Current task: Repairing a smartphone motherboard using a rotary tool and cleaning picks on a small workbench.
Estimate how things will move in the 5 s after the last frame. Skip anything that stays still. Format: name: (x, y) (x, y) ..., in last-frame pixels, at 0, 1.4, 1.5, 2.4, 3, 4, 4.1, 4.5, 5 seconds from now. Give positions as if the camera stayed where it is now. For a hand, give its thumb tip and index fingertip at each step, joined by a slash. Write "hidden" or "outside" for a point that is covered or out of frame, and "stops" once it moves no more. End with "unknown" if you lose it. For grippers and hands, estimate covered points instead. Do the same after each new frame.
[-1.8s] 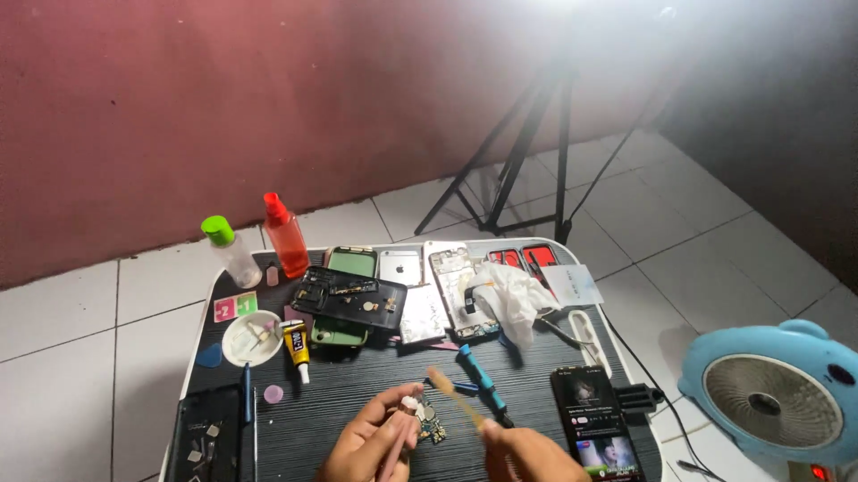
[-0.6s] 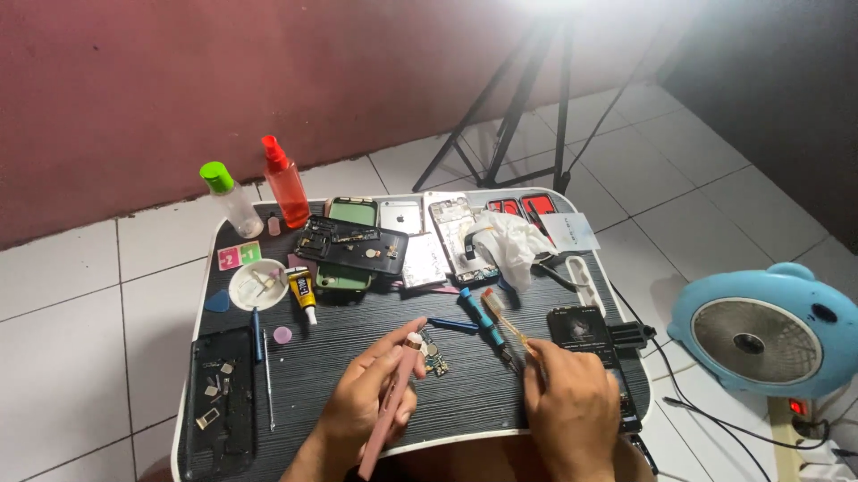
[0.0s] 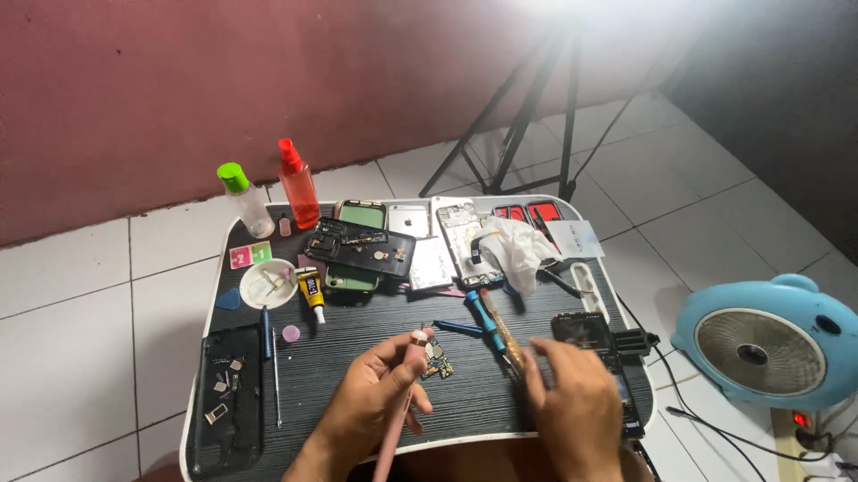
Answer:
pink rotary pen tool: (398, 412) (399, 410) (398, 411) (397, 419) (395, 418) (369, 415) (363, 413) (368, 424) (363, 435)
orange toothbrush: (508, 339) (528, 361) stops
black-handled cutting pliers: (563, 281) (497, 345) (482, 352) (442, 353) (439, 350) (583, 277) (596, 254) (566, 268) (556, 284)
left hand: (423, 358)/(435, 334) (417, 350)/(427, 319) (419, 352)/(427, 322) (421, 363)/(432, 332) (417, 360)/(430, 331) (375, 351)/(390, 314) (369, 349)/(387, 317) (373, 349)/(415, 337) (376, 358)/(419, 351)
right hand: (528, 358)/(534, 341) (483, 349)/(491, 343) (474, 360)/(465, 348) (440, 366)/(454, 377) (442, 363)/(452, 370) (565, 265)/(569, 280) (589, 254)/(590, 256) (568, 281)/(557, 289) (541, 295)/(550, 311)

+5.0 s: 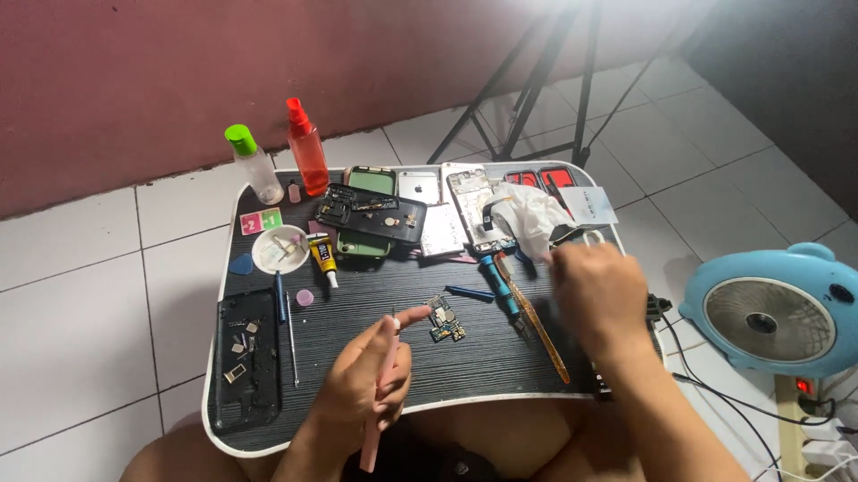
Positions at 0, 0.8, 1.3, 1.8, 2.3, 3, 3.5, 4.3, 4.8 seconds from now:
pink rotary pen tool: (379, 392) (412, 388) (380, 388) (453, 363) (481, 378) (496, 376) (534, 373) stops
orange toothbrush: (536, 323) (495, 327) (547, 314) (532, 313) stops
left hand: (392, 320)/(433, 314) (425, 327)/(440, 313) (384, 331)/(404, 307) (401, 321)/(416, 309) (463, 365)/(477, 330) (474, 362)/(483, 323) (443, 339)/(437, 307) (440, 336)/(431, 300) (466, 348)/(462, 339)
right hand: (555, 261)/(563, 277) (496, 343)/(486, 329) (551, 330)/(550, 313) (528, 373)/(477, 352) (480, 396)/(483, 365) (493, 389)/(500, 357) (499, 350)/(497, 340) (525, 364)/(511, 329) (513, 369)/(504, 328)

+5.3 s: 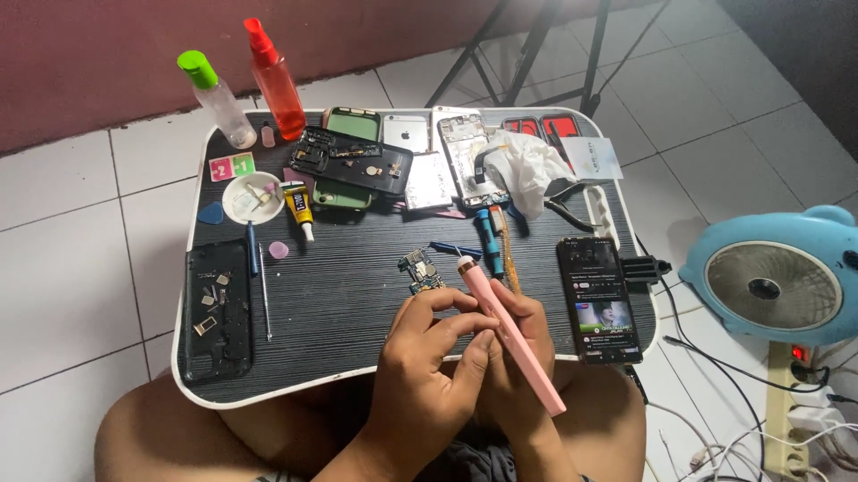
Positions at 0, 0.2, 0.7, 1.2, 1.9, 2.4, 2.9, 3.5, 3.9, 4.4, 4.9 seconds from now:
left hand: (483, 335)/(492, 321) (486, 333)/(495, 321) (491, 333)/(496, 322) (493, 333)/(491, 323) (490, 329)/(487, 321) (483, 324)/(481, 317) (424, 291)/(424, 267) (421, 292)/(421, 261) stops
right hand: (483, 335)/(496, 286) (487, 331)/(499, 286) (486, 329)/(504, 288) (494, 320)/(502, 293) (487, 326)/(505, 293) (485, 318)/(501, 290) (473, 313)/(472, 290) (472, 320)/(476, 307) stops

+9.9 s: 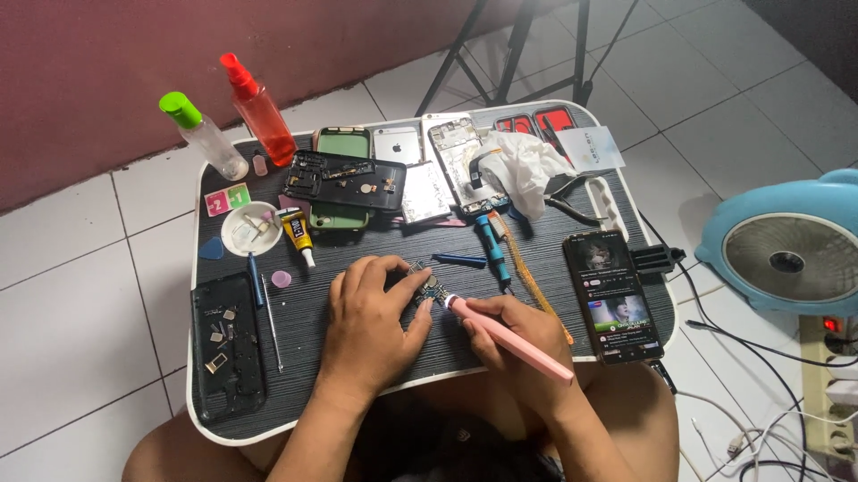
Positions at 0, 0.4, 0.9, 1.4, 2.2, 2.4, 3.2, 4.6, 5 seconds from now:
left hand: (428, 304)/(427, 274) (427, 305)/(428, 274) (428, 305)/(429, 275) (428, 304)/(429, 276) (423, 304)/(428, 276) (420, 303)/(429, 276) (424, 304)/(429, 277) (416, 298)/(419, 258) (413, 301)/(419, 259)
right hand: (470, 327)/(469, 306) (469, 326)/(468, 306) (471, 327)/(468, 306) (468, 326)/(467, 307) (480, 321)/(468, 307) (477, 324)/(465, 311) (486, 332)/(463, 313) (492, 332)/(464, 314) (494, 335)/(466, 316)

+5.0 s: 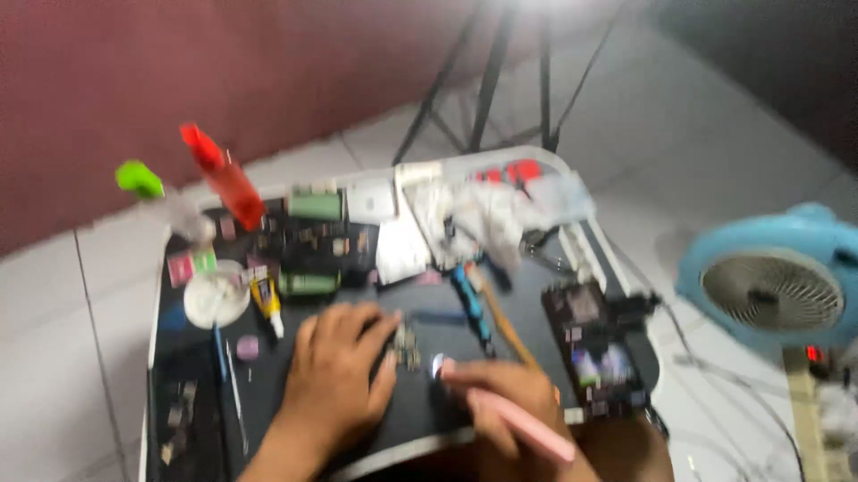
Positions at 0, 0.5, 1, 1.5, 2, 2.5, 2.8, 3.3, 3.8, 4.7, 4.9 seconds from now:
pink rotary pen tool: (504, 408) (531, 400) stops
small phone motherboard: (404, 345) (432, 342) stops
left hand: (393, 369)/(398, 322) (429, 357)/(425, 315) (424, 356)/(428, 310) stops
right hand: (477, 407)/(448, 385) (499, 379)/(471, 360) (498, 390)/(480, 371) (494, 387)/(478, 371) stops

